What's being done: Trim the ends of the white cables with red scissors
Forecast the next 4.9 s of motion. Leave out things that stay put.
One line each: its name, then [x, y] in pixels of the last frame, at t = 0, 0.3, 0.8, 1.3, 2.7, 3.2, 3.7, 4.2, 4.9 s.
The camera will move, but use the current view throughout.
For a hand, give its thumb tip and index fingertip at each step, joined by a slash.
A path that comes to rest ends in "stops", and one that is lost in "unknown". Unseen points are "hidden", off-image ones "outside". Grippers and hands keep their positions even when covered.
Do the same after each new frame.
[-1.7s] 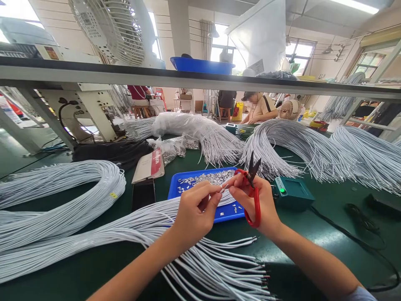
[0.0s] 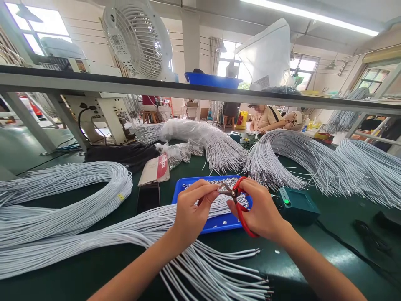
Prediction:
red-handled scissors: [237, 198] [235, 199] [235, 199] [236, 202] [252, 199] [258, 194] [252, 203] [258, 199] [271, 203]
white cable: [217, 190] [220, 193] [221, 195] [222, 197] [232, 203] [231, 198] [230, 197] [258, 259] hidden
left hand: [217, 190]/[224, 192] [218, 193]/[224, 195] [220, 195]/[225, 199] [220, 197]/[224, 202] [228, 205]/[234, 215] [229, 200]/[228, 207] [228, 199]/[229, 206] [263, 280]/[262, 285] [216, 210]/[216, 215]
right hand: [229, 201]/[238, 201] [233, 203]/[238, 200] [233, 204]/[239, 202] [232, 207]/[241, 208] [237, 204]/[241, 203] [238, 194]/[246, 198] [234, 198]/[241, 201] [251, 197]/[251, 197] [263, 196]/[266, 199]

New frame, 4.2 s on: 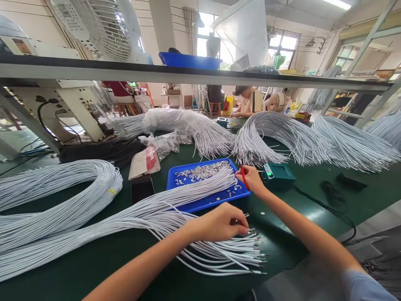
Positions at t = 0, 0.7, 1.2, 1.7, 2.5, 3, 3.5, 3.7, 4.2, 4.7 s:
red-handled scissors: [243, 176] [255, 177] [255, 178] [251, 185] [246, 187] [247, 191] [247, 189] [246, 190] [246, 190] [245, 186]
white cable: hidden hidden [222, 185] [231, 203] [228, 204] [230, 205] [229, 206] [229, 206] [230, 207] [225, 204]
left hand: [248, 232]/[248, 236] [208, 191]/[208, 195] [217, 185]/[215, 190] [243, 199]/[238, 202] [237, 197]/[233, 198] [239, 200]/[236, 203] [240, 201]/[234, 201] [240, 201]/[234, 201] [240, 201]/[235, 203] [234, 191]/[235, 193]
right hand: [237, 175]/[238, 175] [248, 173]/[251, 175] [249, 173]/[251, 176] [240, 183]/[243, 182] [235, 191]/[241, 191] [233, 194]/[240, 192] [236, 192]/[241, 192] [235, 193]/[240, 193] [233, 196]/[240, 194] [238, 188]/[241, 187]

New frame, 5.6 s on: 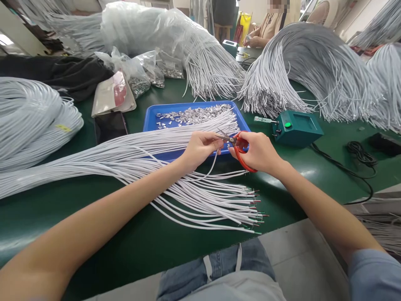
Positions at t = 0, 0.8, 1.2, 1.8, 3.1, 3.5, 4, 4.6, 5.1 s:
red-handled scissors: [237, 146] [242, 145] [251, 142] [246, 145] [247, 141] [250, 141] [248, 147] [258, 128] [255, 130]
white cable: [215, 159] [213, 157] [217, 158] [218, 163] [222, 161] [220, 161] [219, 162] [220, 164] [234, 181]
left hand: [230, 143]/[229, 145] [226, 139]/[223, 142] [232, 147]/[226, 148] [236, 156]/[225, 156] [234, 153]/[231, 158] [234, 150]/[227, 157] [235, 153]/[225, 156] [230, 155]/[229, 156] [231, 180]/[229, 184]
right hand: [231, 151]/[237, 149] [236, 147]/[248, 149] [234, 143]/[241, 141] [223, 150]/[236, 147] [231, 147]/[239, 147] [231, 147]/[239, 146] [226, 150]/[239, 149] [246, 128]/[249, 129] [248, 126]/[250, 128]

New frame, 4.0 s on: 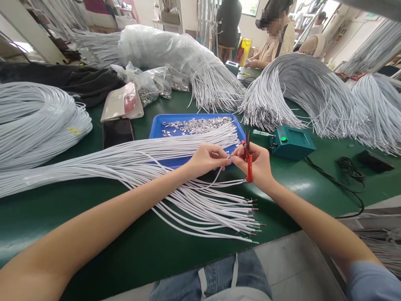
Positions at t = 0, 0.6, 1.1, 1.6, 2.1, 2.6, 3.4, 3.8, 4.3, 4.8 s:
red-handled scissors: [248, 157] [257, 140] [255, 142] [258, 141] [257, 142] [254, 143] [271, 119] [272, 109] [274, 119] [279, 114]
white cable: [221, 170] [221, 172] [234, 190] hidden hidden hidden hidden hidden hidden hidden
white cable: hidden hidden hidden hidden [202, 142] [262, 186] [215, 123] [214, 118] [217, 124] [217, 122]
left hand: [236, 162]/[227, 165] [231, 164]/[230, 165] [232, 188]/[229, 192] [193, 149]/[194, 153] [193, 146]/[193, 149] [262, 186]/[249, 202] [218, 133]/[218, 141] [217, 128]/[219, 142] [219, 130]/[221, 143] [218, 131]/[219, 136]
right hand: [228, 159]/[240, 159] [247, 140]/[249, 141] [248, 138]/[250, 140] [252, 136]/[253, 139] [250, 136]/[251, 139] [246, 136]/[248, 141] [225, 115]/[244, 126] [228, 104]/[242, 112] [223, 117]/[240, 119] [223, 120]/[242, 118]

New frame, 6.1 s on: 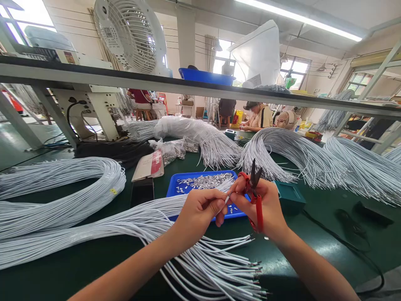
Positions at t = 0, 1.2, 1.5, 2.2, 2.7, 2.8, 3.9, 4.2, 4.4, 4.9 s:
red-handled scissors: [254, 192] [253, 186] [234, 192] [230, 195] [231, 197] [234, 195] [251, 192] [252, 194] [253, 189] [248, 197]
white cable: [226, 200] [220, 188] [214, 185] [214, 187] [215, 191] [214, 187] [226, 197] [228, 196] [226, 194] [226, 192]
left hand: [230, 200]/[227, 215] [223, 195]/[221, 195] [211, 189]/[216, 192] [211, 189]/[215, 203] [215, 191]/[217, 205] [213, 188]/[215, 199] [230, 199]/[225, 211] [231, 200]/[227, 211] [228, 200]/[228, 200] [226, 198]/[225, 201]
right hand: [230, 198]/[235, 197] [235, 183]/[239, 187] [228, 193]/[236, 194] [230, 200]/[233, 197] [232, 202]/[236, 200] [235, 196]/[238, 196] [230, 194]/[235, 194] [232, 192]/[238, 192] [235, 189]/[240, 192] [229, 192]/[235, 194]

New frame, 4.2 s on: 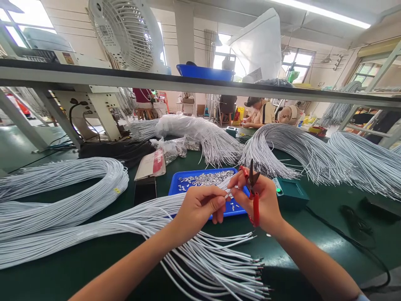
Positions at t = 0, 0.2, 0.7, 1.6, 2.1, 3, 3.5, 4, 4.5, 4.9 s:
red-handled scissors: [253, 191] [254, 187] [248, 195] [250, 194] [255, 194] [261, 195] [264, 195] [264, 183] [250, 186] [251, 184]
white cable: [228, 194] [227, 192] [226, 190] [258, 273] [247, 240] hidden hidden hidden hidden hidden
white cable: hidden hidden hidden hidden hidden [217, 196] [261, 240] [232, 189] [226, 187] [224, 189]
left hand: [231, 199]/[227, 209] [228, 198]/[228, 198] [226, 196]/[225, 200] [264, 283]/[265, 285] [254, 249]/[255, 247] [213, 197]/[211, 200] [266, 250]/[263, 265] [231, 196]/[234, 202] [224, 192]/[227, 196] [222, 194]/[224, 206]
right hand: [232, 190]/[238, 190] [235, 187]/[240, 190] [229, 190]/[235, 192] [241, 190]/[241, 190] [253, 192]/[253, 193] [256, 191]/[254, 191] [259, 188]/[258, 188] [244, 183]/[245, 187] [227, 188]/[233, 188] [230, 188]/[234, 189]

